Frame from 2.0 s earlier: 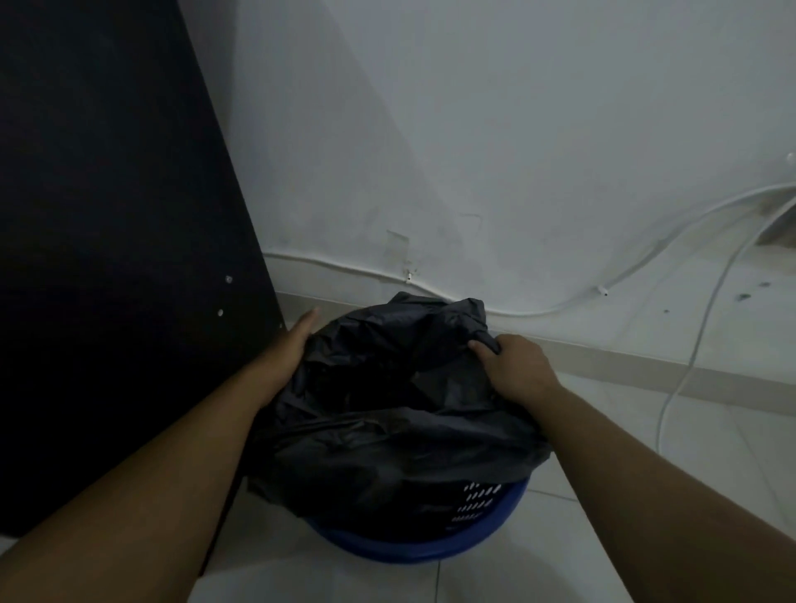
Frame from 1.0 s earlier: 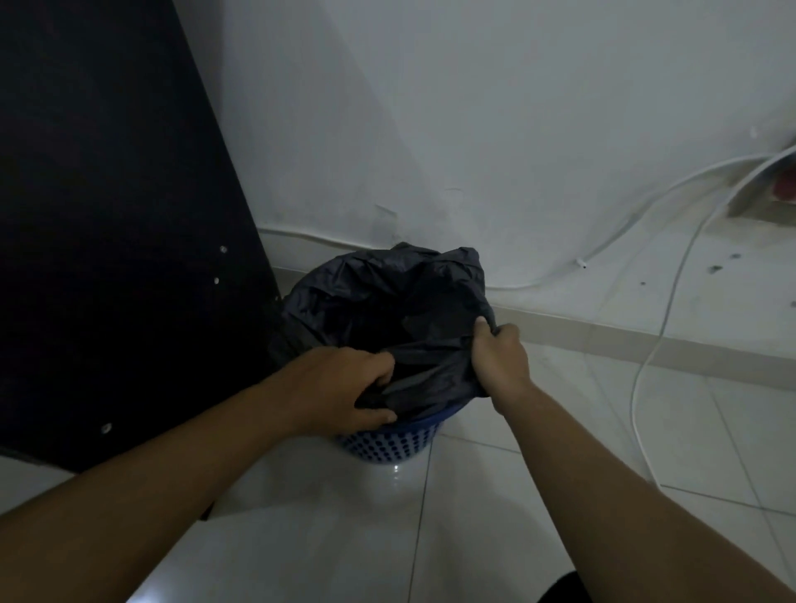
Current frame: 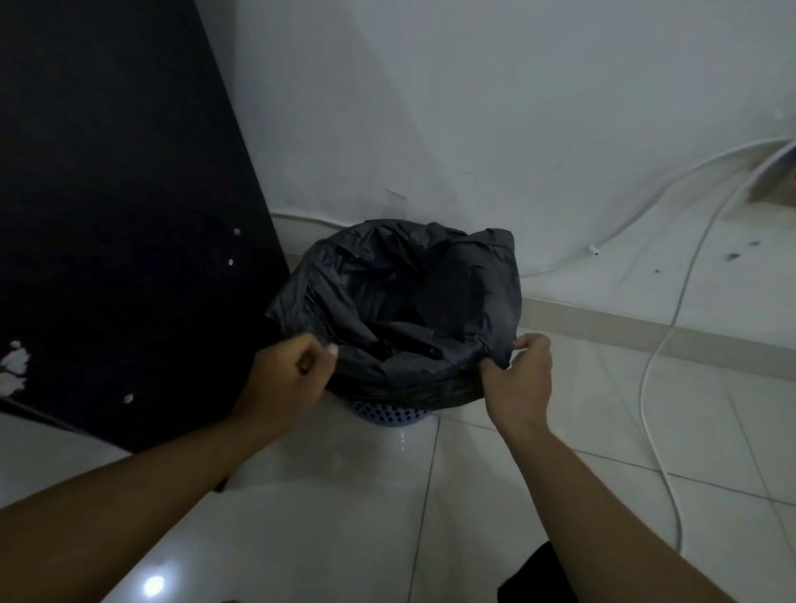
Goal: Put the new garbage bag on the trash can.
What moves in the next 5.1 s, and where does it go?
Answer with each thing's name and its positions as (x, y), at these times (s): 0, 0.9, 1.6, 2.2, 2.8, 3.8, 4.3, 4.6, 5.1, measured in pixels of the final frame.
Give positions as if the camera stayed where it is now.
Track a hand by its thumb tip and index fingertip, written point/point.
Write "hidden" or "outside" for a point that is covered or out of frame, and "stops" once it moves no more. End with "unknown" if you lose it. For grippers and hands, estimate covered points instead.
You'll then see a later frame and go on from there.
black garbage bag: (400, 313) (398, 316) (410, 350) (443, 373) (453, 364) (449, 375) (457, 383) (448, 388) (469, 383)
left hand: (335, 345)/(319, 368) (320, 292)/(302, 287) (327, 278)/(324, 265) (346, 287)/(349, 263) (343, 281)/(342, 270) (345, 287)/(346, 266) (354, 289)/(354, 263) (355, 292)/(357, 259) (360, 294)/(364, 254)
right hand: (487, 361)/(512, 345) (471, 295)/(488, 271) (463, 364)/(463, 325) (403, 373)/(414, 350) (347, 355)/(350, 356) (410, 373)/(413, 382) (398, 384)/(412, 348) unknown

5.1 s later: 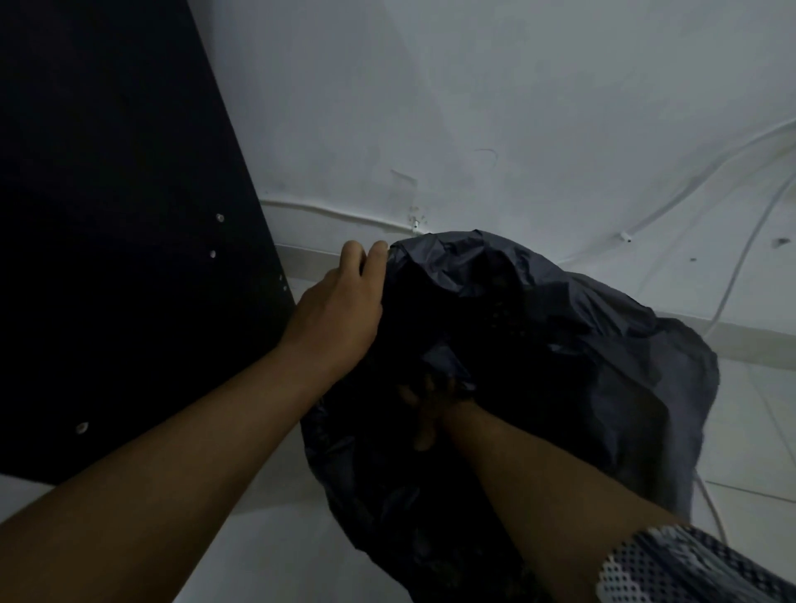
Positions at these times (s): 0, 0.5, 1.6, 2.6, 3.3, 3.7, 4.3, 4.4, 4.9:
black garbage bag: (498, 392) (495, 389) (496, 389) (480, 383) (447, 374) (416, 312) (424, 292) (418, 289) (406, 300)
blue perforated trash can: hidden hidden hidden hidden hidden (388, 439) (419, 419) (413, 415) (379, 402)
left hand: (372, 291)/(376, 242) (360, 295)/(362, 242) (355, 296)/(358, 244) (340, 284)/(339, 270) (306, 288)/(299, 269) (287, 279)/(278, 281) (411, 393)/(390, 380) (394, 386)/(380, 380) (371, 320)/(350, 334)
right hand: (415, 446)/(398, 382) (396, 384)/(400, 347) (378, 313)/(371, 320) (362, 347)/(371, 339) (420, 338)/(426, 327) (395, 362)/(421, 359) (427, 322)/(472, 353) (436, 318)/(466, 345) (499, 274)/(508, 239)

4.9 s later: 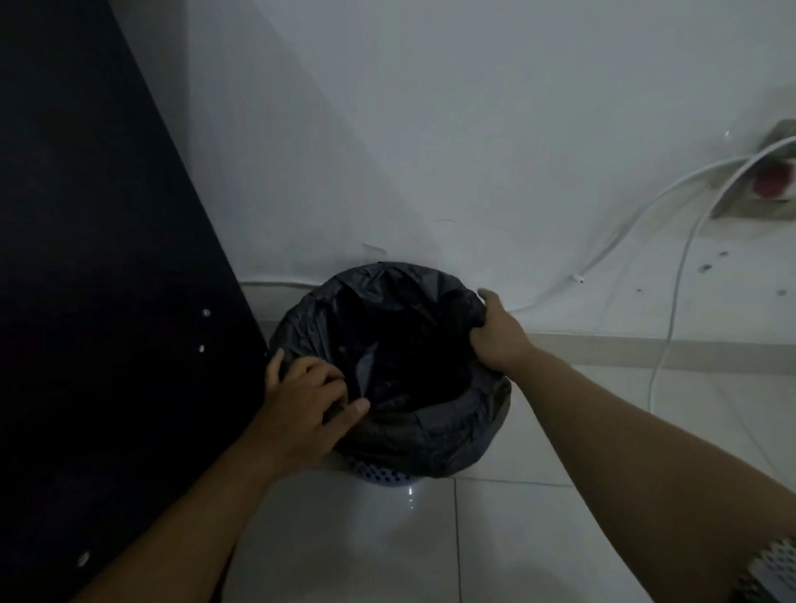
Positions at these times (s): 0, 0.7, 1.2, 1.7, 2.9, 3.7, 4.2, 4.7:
black garbage bag: (393, 367) (395, 344) (386, 342) (380, 342) (376, 339) stops
blue perforated trash can: (381, 472) (387, 457) (391, 445) (402, 447) (387, 445) (380, 439) (394, 440) (387, 429)
left hand: (364, 396)/(345, 408) (432, 444)/(430, 407) (355, 420)/(354, 404) (361, 413)/(378, 415) (342, 394)/(350, 390) (316, 384)/(339, 386) (335, 388)/(349, 382) (368, 391)/(387, 396)
right hand: (475, 330)/(477, 296) (502, 320)/(503, 336) (486, 371)/(469, 394) (429, 418)/(438, 431) (451, 380)/(415, 399) (414, 389)/(414, 384) (431, 378)/(431, 382) (419, 381)/(420, 383)

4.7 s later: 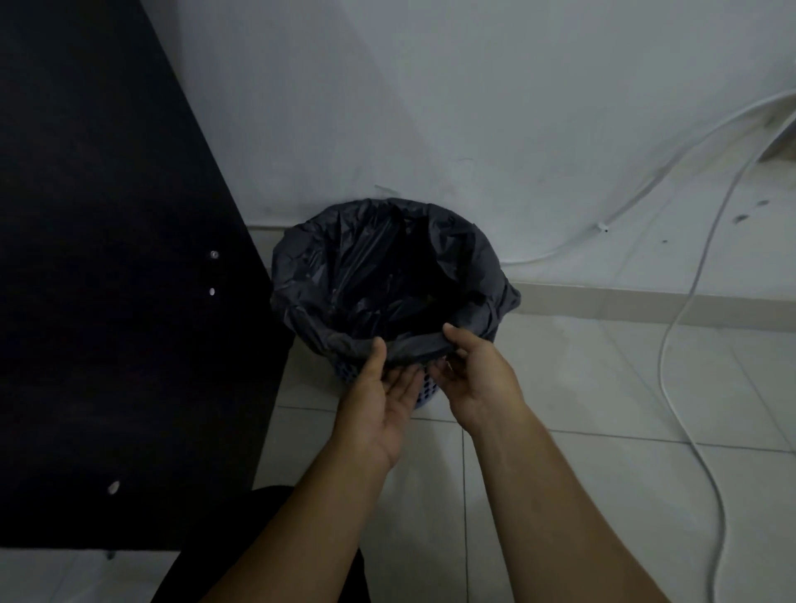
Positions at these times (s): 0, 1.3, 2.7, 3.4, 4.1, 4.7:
blue perforated trash can: (404, 375) (422, 382) (413, 378) (411, 383) (399, 375) (410, 374)
left hand: (386, 337)/(404, 344) (366, 331)/(388, 333) (384, 332)/(395, 339) (346, 324)/(369, 332) (380, 333)/(408, 335) (393, 333)/(399, 330)
right hand: (438, 328)/(437, 331) (447, 323)/(493, 321) (453, 332)/(450, 320) (458, 324)/(455, 320) (452, 331)/(451, 324) (440, 336)/(452, 341)

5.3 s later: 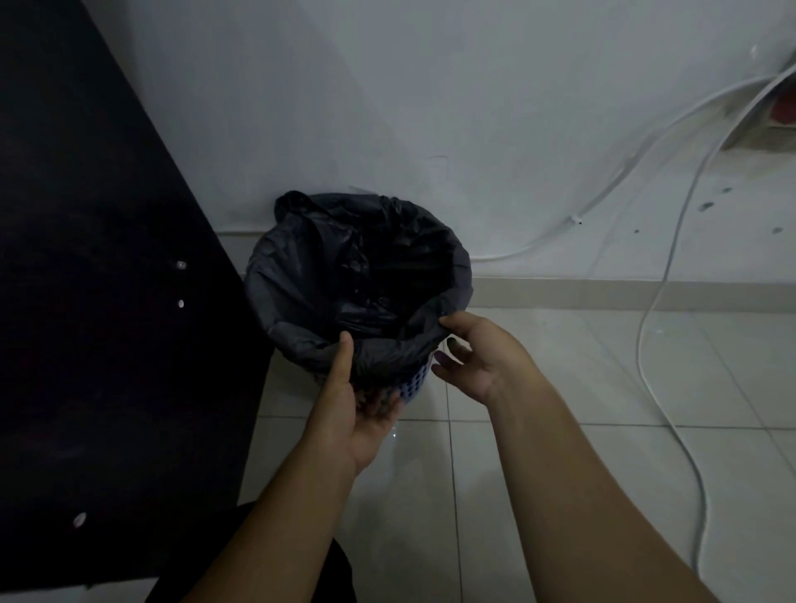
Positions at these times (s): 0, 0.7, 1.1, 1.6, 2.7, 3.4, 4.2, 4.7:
black garbage bag: (358, 286) (356, 288) (393, 297) (388, 305) (400, 310) (390, 302) (381, 292) (390, 292)
blue perforated trash can: (396, 388) (395, 387) (415, 405) (409, 417) (408, 422) (398, 413) (392, 401) (396, 398)
left hand: (354, 331)/(379, 355) (372, 344)/(380, 351) (345, 358)/(363, 354) (359, 359)/(367, 366) (352, 359)/(363, 361) (341, 349)/(353, 348) (342, 347)/(351, 352) (329, 338)/(345, 340)
right hand: (439, 325)/(436, 319) (422, 330)/(416, 332) (439, 348)/(441, 365) (438, 353)/(441, 364) (453, 344)/(461, 364) (439, 340)/(444, 350) (426, 333)/(421, 340) (461, 318)/(445, 339)

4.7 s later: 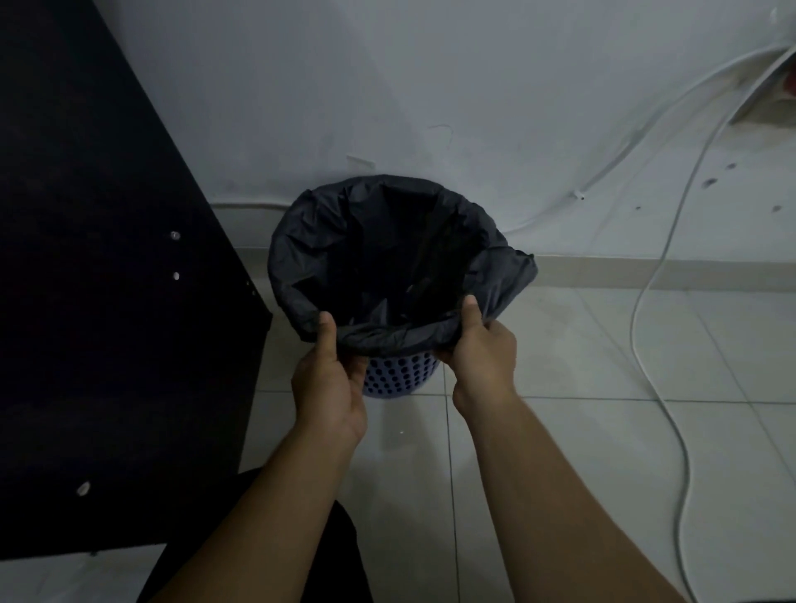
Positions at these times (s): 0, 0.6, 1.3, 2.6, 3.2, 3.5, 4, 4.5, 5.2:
black garbage bag: (393, 266) (390, 262) (380, 263) (365, 260) (366, 257) (388, 261) (386, 257) (382, 259) (378, 262)
blue perforated trash can: (398, 372) (412, 362) (405, 367) (394, 367) (406, 359) (395, 369) (415, 360) (418, 365) (401, 367)
left hand: (331, 312)/(347, 314) (375, 321)/(387, 321) (347, 312)/(366, 317) (394, 345)/(388, 326) (361, 318)/(372, 316) (328, 307)/(345, 307) (381, 314)/(398, 321) (384, 319)/(395, 321) (333, 310)/(345, 311)
right hand: (464, 293)/(448, 314) (461, 297)/(454, 322) (451, 307)/(440, 313) (419, 305)/(409, 305) (411, 311)/(419, 313) (430, 305)/(434, 310) (440, 295)/(442, 311) (442, 298)/(431, 306) (448, 296)/(443, 304)

